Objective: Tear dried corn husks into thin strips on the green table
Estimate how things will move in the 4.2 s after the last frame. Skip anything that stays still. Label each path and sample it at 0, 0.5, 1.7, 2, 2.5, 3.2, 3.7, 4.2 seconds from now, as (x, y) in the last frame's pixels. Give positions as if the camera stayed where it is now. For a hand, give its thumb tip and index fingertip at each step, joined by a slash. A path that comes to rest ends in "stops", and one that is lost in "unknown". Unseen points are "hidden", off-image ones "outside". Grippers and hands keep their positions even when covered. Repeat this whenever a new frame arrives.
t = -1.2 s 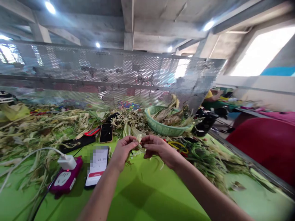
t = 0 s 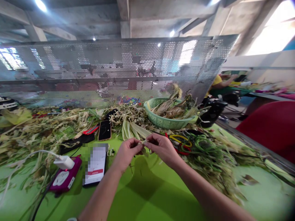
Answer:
left hand: (146, 145)/(143, 145) (140, 142)/(139, 142) (140, 144)/(139, 143) (145, 152)/(146, 151) (139, 141)/(136, 141) (139, 145)/(138, 144) (140, 143)/(139, 141) (140, 142)/(140, 142)
right hand: (144, 143)/(147, 144) (147, 145)/(147, 146) (144, 149)/(143, 152) (146, 145)/(145, 147) (144, 147)/(142, 149) (144, 151)/(145, 157) (144, 144)/(144, 147) (145, 147)/(146, 153)

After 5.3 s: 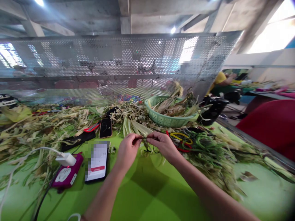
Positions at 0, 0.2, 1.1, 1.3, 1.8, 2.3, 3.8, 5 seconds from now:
small corn husk piece: (144, 142) (144, 141) (147, 147) (148, 147) (146, 147) (145, 149) (145, 147) (146, 146)
black string: (147, 147) (147, 146) (146, 155) (147, 156) (146, 156) (147, 156) (145, 154) (150, 151)
left hand: (141, 139)/(142, 138) (140, 138)/(139, 140) (147, 143)/(145, 143) (150, 146)/(146, 144) (147, 144)/(144, 143) (144, 145)/(142, 143) (141, 144)/(147, 142) (141, 143)/(145, 142)
right hand: (147, 138)/(147, 140) (147, 138)/(147, 141) (150, 142)/(153, 144) (148, 142)/(151, 145) (151, 143)/(149, 142) (150, 147)/(148, 147) (148, 144)/(146, 144) (151, 140)/(150, 139)

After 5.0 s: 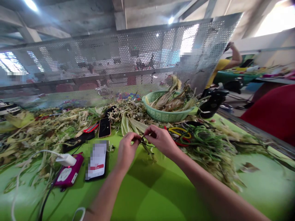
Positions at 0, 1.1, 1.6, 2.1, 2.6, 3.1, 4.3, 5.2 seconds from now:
black string: (146, 148) (140, 145) (141, 146) (141, 147) (142, 148) stops

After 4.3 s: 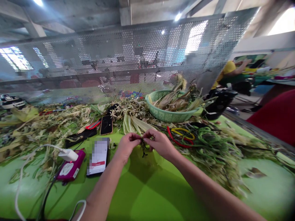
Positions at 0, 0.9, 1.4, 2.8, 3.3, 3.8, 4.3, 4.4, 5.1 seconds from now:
small corn husk piece: (142, 142) (142, 140) (141, 141) (136, 140) (137, 142) (143, 140) (142, 141) (142, 138) (140, 139)
black string: (144, 149) (146, 148) (145, 149) (141, 140) (139, 146) (147, 147) (146, 147) (146, 144) (141, 146)
left hand: (142, 141)/(140, 138) (142, 140)/(140, 137) (144, 141)/(139, 138) (133, 139)/(135, 136) (134, 141)/(139, 140) (140, 142)/(140, 145) (138, 141)/(140, 144) (138, 140)/(139, 142) (141, 139)/(141, 137)
right hand: (145, 139)/(144, 139) (148, 139)/(147, 140) (146, 140)/(145, 141) (145, 138)/(145, 135) (146, 135)/(147, 138) (151, 130)/(151, 133) (150, 130)/(151, 133) (149, 131)/(146, 130) (143, 138)/(144, 136)

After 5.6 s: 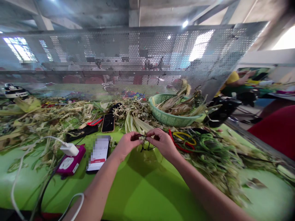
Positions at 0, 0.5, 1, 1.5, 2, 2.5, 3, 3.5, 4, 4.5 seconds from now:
small corn husk piece: (143, 140) (142, 139) (140, 140) (136, 140) (138, 141) (137, 139) (135, 134) (133, 134) (136, 136) (137, 138)
red and yellow scissors: (182, 140) (182, 140) (182, 140) (182, 140) (182, 140) (187, 137) (180, 132) (177, 138) (166, 145) (164, 148)
black string: (145, 146) (148, 139) (152, 141) (153, 152) (152, 151) (153, 147) (149, 140) (148, 143) (148, 152) (149, 155)
left hand: (145, 141)/(143, 137) (143, 137)/(142, 135) (142, 137)/(141, 137) (140, 136)/(139, 135) (141, 139)/(141, 139) (140, 137)/(140, 137) (137, 135)/(137, 134) (136, 134)/(137, 133) (138, 138)/(140, 135) (139, 139)/(141, 136)
right hand: (147, 138)/(147, 137) (148, 135)/(149, 137) (152, 133)/(153, 132) (193, 142)/(186, 134) (184, 139)/(180, 137) (185, 139)/(179, 130) (178, 131)/(176, 122) (177, 136)/(170, 128) (165, 150)/(161, 137) (164, 156)/(159, 142)

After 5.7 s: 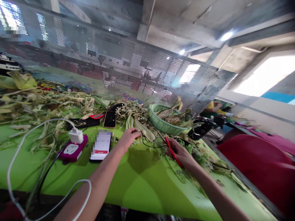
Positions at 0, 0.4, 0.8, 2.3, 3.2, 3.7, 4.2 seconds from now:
red and yellow scissors: (168, 145) (165, 146) (163, 144) (157, 134) (162, 138) (158, 146) (155, 146)
black string: (149, 145) (149, 149) (149, 152) (149, 150) (153, 156) (159, 173) (159, 173)
left hand: (142, 133)/(141, 134) (140, 132)/(141, 134) (141, 132)/(141, 133) (150, 139)/(146, 136) (146, 132)/(144, 131) (144, 130)/(141, 129) (146, 131)/(145, 131)
right hand: (164, 151)/(163, 141) (165, 149)/(164, 141) (167, 147)/(165, 139) (151, 137)/(154, 130) (156, 144)/(156, 135) (152, 149)/(151, 140) (150, 147)/(149, 140)

